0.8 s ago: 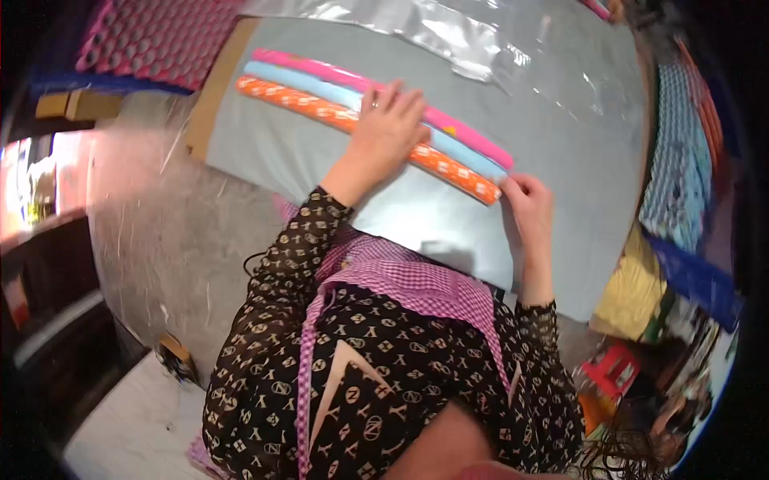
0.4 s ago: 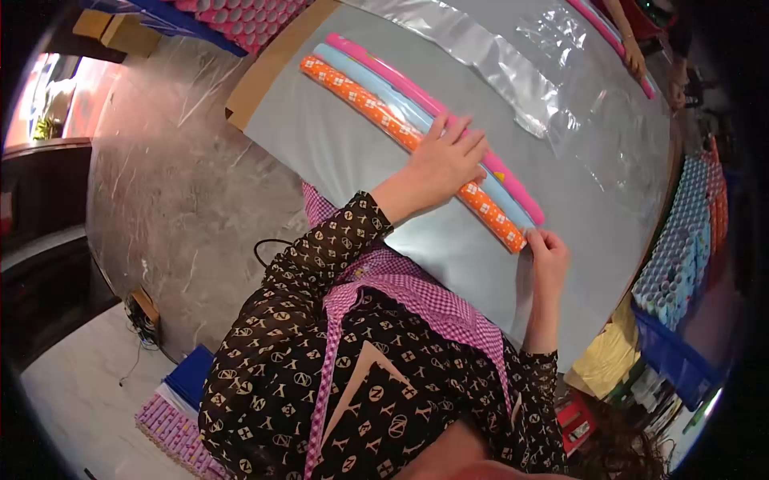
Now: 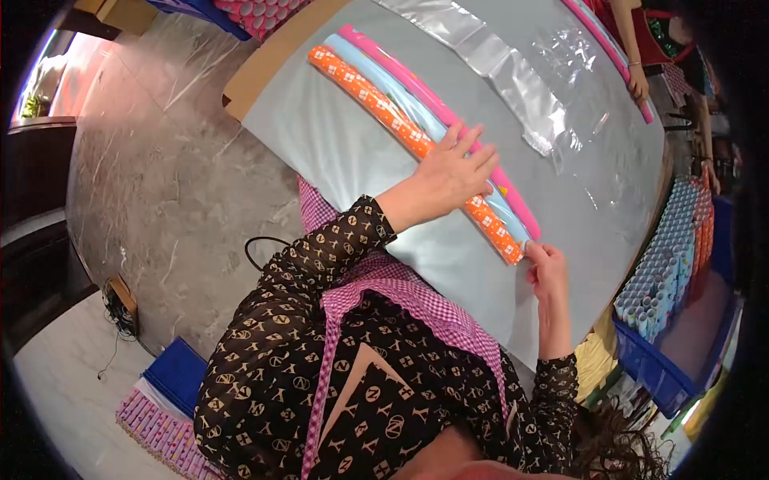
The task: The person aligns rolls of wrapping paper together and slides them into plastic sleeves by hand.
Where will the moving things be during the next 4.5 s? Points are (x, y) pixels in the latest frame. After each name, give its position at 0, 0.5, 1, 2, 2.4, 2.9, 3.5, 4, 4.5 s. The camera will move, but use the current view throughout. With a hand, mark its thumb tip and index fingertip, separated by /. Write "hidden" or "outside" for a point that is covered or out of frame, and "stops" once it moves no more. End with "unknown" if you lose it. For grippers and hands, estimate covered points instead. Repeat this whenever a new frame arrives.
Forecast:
bundle of pink, blue and orange wrapping paper rolls in a clear sleeve: (433, 130) (430, 129) (433, 127) (440, 138) (467, 162) (471, 166) (478, 167) (485, 172) (477, 166)
left hand: (486, 190)/(494, 157) (486, 192)/(490, 161) (485, 192)/(489, 161) (486, 189)/(496, 165) (408, 59)/(414, 38) (529, 273)/(547, 260) (531, 263)/(541, 260) stops
right hand: (529, 243)/(526, 250) (532, 238)/(531, 250) (530, 238)/(528, 251) (530, 254)/(523, 264) (535, 250)/(534, 267) (534, 254)/(535, 263) (535, 256)/(531, 262) (557, 277)/(545, 274) (540, 268)/(550, 262)

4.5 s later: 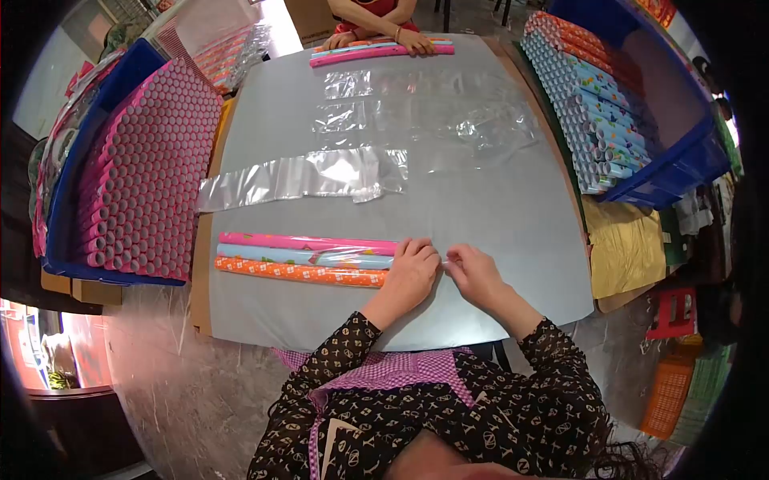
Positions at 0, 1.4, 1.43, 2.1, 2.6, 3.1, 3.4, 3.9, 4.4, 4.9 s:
bundle of pink, blue and orange wrapping paper rolls in a clear sleeve: (324, 260) (326, 259) (323, 258) (318, 258) (322, 259) (318, 254) (325, 256) (287, 178) (270, 121) (273, 122)
left hand: (436, 268)/(438, 260) (440, 271)/(443, 262) (440, 271)/(442, 261) (440, 272)/(440, 264) (402, 254)/(401, 238) (212, 238)/(217, 240) (220, 232)/(229, 238) (178, 180)/(193, 177) (195, 148)/(203, 147) (210, 159)/(208, 159)
right hand: (448, 265)/(450, 254) (457, 263)/(451, 272) (458, 263)/(451, 270) (445, 272)/(445, 265) (443, 266)/(442, 270) (439, 263)/(441, 270) (442, 262)/(443, 269) (420, 167)/(423, 170) (360, 84)/(362, 85) (345, 83)/(345, 84)

